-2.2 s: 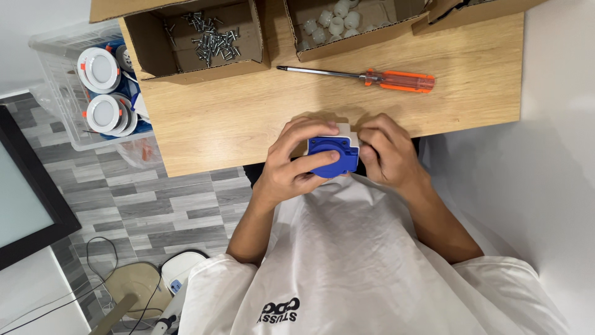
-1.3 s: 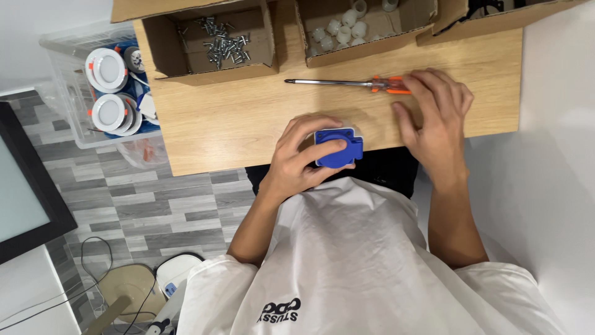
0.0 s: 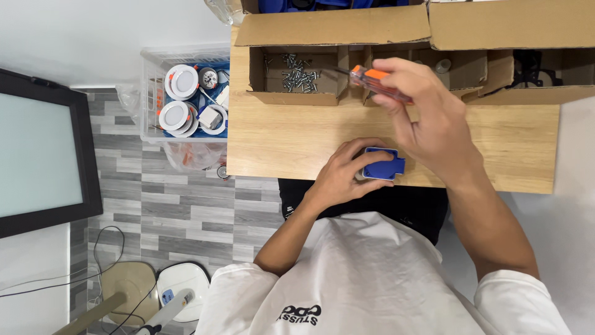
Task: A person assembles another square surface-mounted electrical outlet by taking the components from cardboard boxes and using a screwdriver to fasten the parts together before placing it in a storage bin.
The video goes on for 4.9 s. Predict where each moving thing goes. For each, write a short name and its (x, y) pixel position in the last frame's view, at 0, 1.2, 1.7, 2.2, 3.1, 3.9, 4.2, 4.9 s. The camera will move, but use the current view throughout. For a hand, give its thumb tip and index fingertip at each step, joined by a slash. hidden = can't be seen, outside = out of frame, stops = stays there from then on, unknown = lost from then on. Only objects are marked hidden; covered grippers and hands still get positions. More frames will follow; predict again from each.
orange-handled screwdriver: (361, 76) (418, 80) (449, 140) (457, 155) (466, 166) (496, 140) (470, 136) (440, 128)
small silver screw: hidden (319, 64) (333, 120) (337, 134) (339, 155) (420, 153) (416, 147) hidden
left hand: (392, 182)/(390, 156) (388, 184)/(381, 151) (336, 131)/(322, 108) (339, 140)/(333, 136) (342, 162)/(331, 156) (404, 189)/(391, 149) (403, 189)/(390, 144) (402, 182)/(394, 144)
right hand: (382, 93)/(385, 81) (467, 99)/(486, 85) (515, 159)/(533, 146) (527, 175)/(545, 160) (541, 184)/(573, 158) (576, 150)/outside (519, 138)/(558, 92) (423, 134)/(455, 75)

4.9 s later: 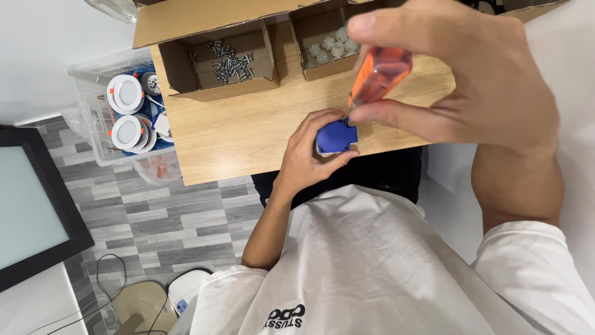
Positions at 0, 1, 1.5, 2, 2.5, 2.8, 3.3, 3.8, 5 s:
orange-handled screwdriver: (363, 95) (371, 100) (369, 112) (369, 112) (371, 121) (367, 107) (360, 114) (361, 120) (361, 122)
right hand: (350, 106)/(362, 31) (334, 118)/(366, 37) (415, 106)/(358, 75) (337, 150)/(362, 64) (385, 130)/(368, 90) (337, 137)/(362, 62) (386, 114)/(362, 74) (356, 126)/(344, 93) (372, 136)/(352, 93)

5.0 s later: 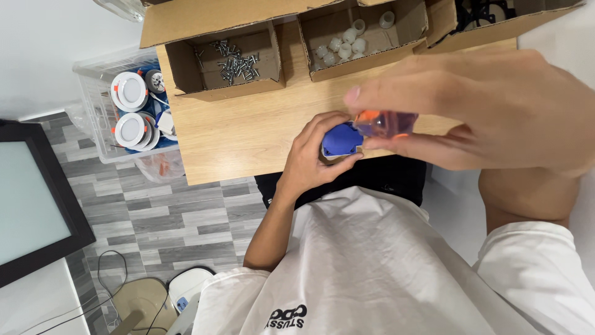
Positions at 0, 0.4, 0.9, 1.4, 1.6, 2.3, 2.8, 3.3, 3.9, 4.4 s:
orange-handled screwdriver: (368, 124) (366, 123) (369, 124) (366, 122) (378, 117) (279, 55) (318, 33) (406, 85) (416, 120) (424, 110)
small silver screw: hidden hidden hidden hidden hidden (234, 64) (230, 49) (273, 95) (285, 130) (281, 124)
left hand: (362, 156)/(347, 120) (361, 155)/(348, 119) (363, 157)/(347, 119) (365, 152)/(339, 120) (364, 151)/(342, 121) (364, 151)/(344, 121) (365, 156)/(344, 120) (279, 125)/(262, 109) (294, 128)/(288, 120) (287, 131)/(282, 121)
right hand: (379, 137)/(360, 94) (384, 132)/(339, 102) (383, 131)/(365, 114) (359, 136)/(386, 98) (380, 125)/(397, 98) (289, 63)/(290, 36) (344, 38)/(392, 6) (453, 93)/(512, 61) (460, 130)/(518, 102) (475, 114)/(525, 84)

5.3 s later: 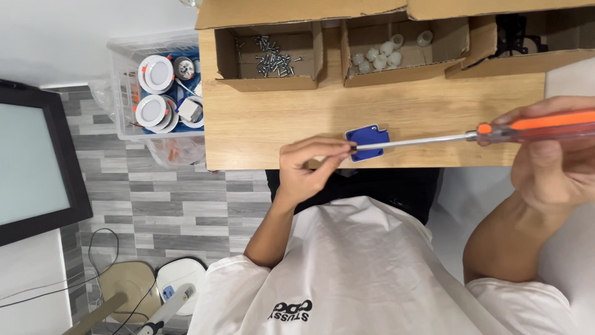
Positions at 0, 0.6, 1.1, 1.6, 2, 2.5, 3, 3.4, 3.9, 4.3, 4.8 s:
orange-handled screwdriver: (483, 134) (499, 155) (462, 135) (440, 141) (438, 155) (439, 151) (442, 145) (440, 146) (435, 139) (436, 150) (433, 152)
small silver screw: (351, 149) (384, 162) (382, 148) stops
left hand: (348, 154)/(349, 148) (383, 169)/(376, 130) (372, 160)/(378, 136) (363, 161)/(377, 135) (369, 163)/(371, 125) (371, 162)/(373, 125) (373, 166)/(373, 128) stops
right hand: (542, 135)/(534, 110) (586, 155)/(550, 114) (528, 139)/(551, 89) (442, 169)/(545, 87) (472, 163)/(469, 138) (473, 180)/(499, 141) (433, 155)/(498, 145) (493, 158)/(512, 115) (416, 151)/(495, 89) (452, 163)/(436, 133) (417, 195)/(486, 119)

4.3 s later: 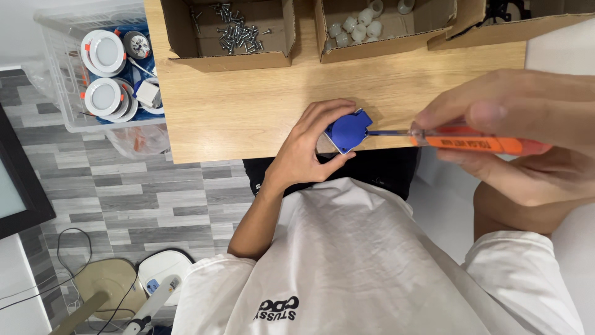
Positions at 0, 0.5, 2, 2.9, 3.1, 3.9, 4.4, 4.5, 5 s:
orange-handled screwdriver: (424, 135) (420, 137) (413, 141) (408, 139) (404, 132) (399, 127) (398, 108) (402, 110) (374, 26)
small silver screw: (366, 133) (365, 133) (367, 133) (367, 132) (367, 131) (367, 124) (357, 114) (360, 113) (362, 111)
left hand: (356, 152)/(354, 110) (357, 151)/(354, 111) (358, 152)/(354, 110) (357, 152)/(354, 110) (359, 154)/(354, 110) (362, 159)/(349, 110) (368, 148)/(333, 107) (368, 144)/(333, 106) (369, 143)/(336, 105)
right hand: (441, 149)/(424, 117) (404, 184)/(479, 99) (417, 167)/(439, 116) (414, 168)/(431, 131) (386, 148)/(449, 123) (405, 138)/(446, 126) (389, 120)/(426, 90) (396, 119)/(422, 93) (411, 34)/outside

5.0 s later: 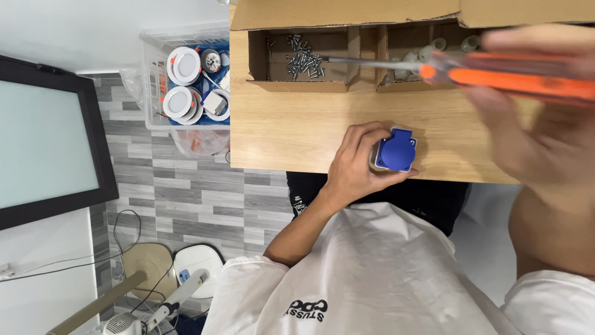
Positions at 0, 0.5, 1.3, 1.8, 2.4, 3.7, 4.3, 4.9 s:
blue-lidded square outlet: (395, 152) (394, 153) (393, 152) (393, 153) (393, 153) (378, 160) (382, 168) (382, 166)
orange-handled screwdriver: (435, 69) (366, 57) (389, 61) (467, 122) (497, 254) (484, 200) (473, 191) (460, 184)
small silver screw: hidden hidden (313, 53) (333, 105) (339, 206) (395, 198) (396, 187) (395, 181)
left hand: (416, 173)/(388, 134) (414, 174)/(386, 136) (415, 179)/(388, 137) (357, 156)/(349, 131) (343, 180)/(342, 169) (384, 191)/(395, 165) (388, 185)/(397, 164) (398, 199)/(392, 160)
right hand: (472, 78)/(504, 47) (378, 71)/(406, 68) (408, 76)/(456, 65) (507, 131)/outside (555, 268)/outside (534, 217)/(538, 171) (516, 209)/(523, 168) (461, 197)/(540, 150)

